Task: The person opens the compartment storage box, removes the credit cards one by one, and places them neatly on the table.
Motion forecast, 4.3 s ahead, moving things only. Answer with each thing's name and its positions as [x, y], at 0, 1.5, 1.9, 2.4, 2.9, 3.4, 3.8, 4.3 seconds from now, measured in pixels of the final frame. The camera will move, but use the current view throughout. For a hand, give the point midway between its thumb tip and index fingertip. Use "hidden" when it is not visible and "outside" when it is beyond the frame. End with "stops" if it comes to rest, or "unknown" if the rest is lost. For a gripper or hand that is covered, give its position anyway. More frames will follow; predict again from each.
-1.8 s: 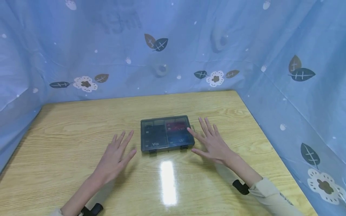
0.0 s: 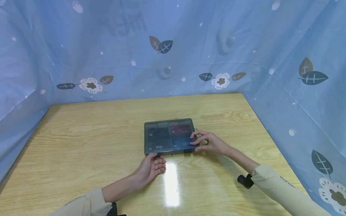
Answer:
left hand: [160, 157] [184, 156] [191, 151] [195, 152] [195, 153] [195, 153] [194, 154] [194, 162]

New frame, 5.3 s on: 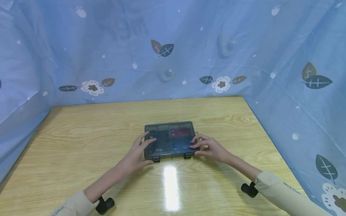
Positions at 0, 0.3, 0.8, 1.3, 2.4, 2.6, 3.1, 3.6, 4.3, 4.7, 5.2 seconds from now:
translucent gray hinged storage box lid: [170, 139] [170, 139] [170, 137] [171, 133] [169, 115] [169, 111] [168, 107] [168, 109] [168, 111] stops
left hand: [155, 152] [152, 149] [152, 147] [148, 144] [144, 116] [145, 109] [147, 105] [146, 108] [147, 114] stops
right hand: [194, 153] [195, 150] [198, 143] [199, 145] [194, 145] [194, 145] [193, 149] [196, 153] stops

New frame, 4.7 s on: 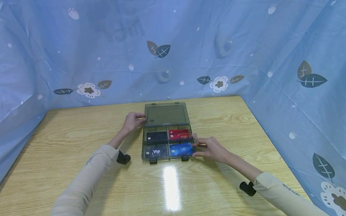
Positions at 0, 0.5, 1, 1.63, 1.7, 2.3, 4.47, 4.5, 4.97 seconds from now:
left hand: [145, 117] [145, 118] [138, 121] [136, 139] [137, 140] [141, 152] unknown

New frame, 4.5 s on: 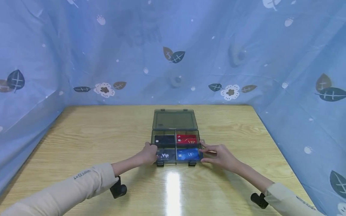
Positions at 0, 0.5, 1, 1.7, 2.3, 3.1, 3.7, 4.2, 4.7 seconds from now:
black card with white Vip lettering: hidden [165, 156] [166, 153] [163, 151] [157, 150] [143, 146] [136, 140] [134, 132] [136, 126]

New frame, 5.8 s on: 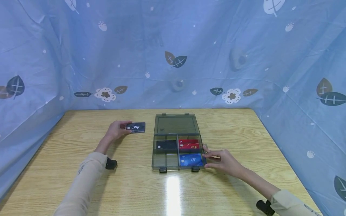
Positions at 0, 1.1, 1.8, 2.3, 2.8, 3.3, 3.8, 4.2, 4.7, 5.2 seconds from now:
blue VIP card: [191, 160] [191, 160] [191, 160] [191, 160] [192, 160] [192, 158] [195, 157] [194, 158] [192, 156] [185, 154]
left hand: [132, 127] [132, 125] [168, 152] [185, 160] [186, 160] [187, 155] [194, 157] [194, 158] [189, 156] [181, 154]

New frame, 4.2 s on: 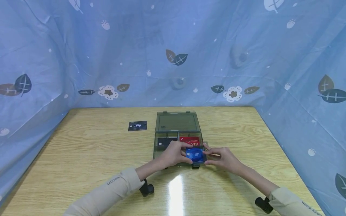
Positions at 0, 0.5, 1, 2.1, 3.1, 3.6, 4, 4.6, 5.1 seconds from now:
blue VIP card: [195, 155] [192, 153] [185, 151] [159, 147] [136, 147] [135, 146] [135, 142] stops
left hand: [194, 155] [190, 153] [182, 151] [154, 146] [131, 146] [130, 145] [132, 140] stops

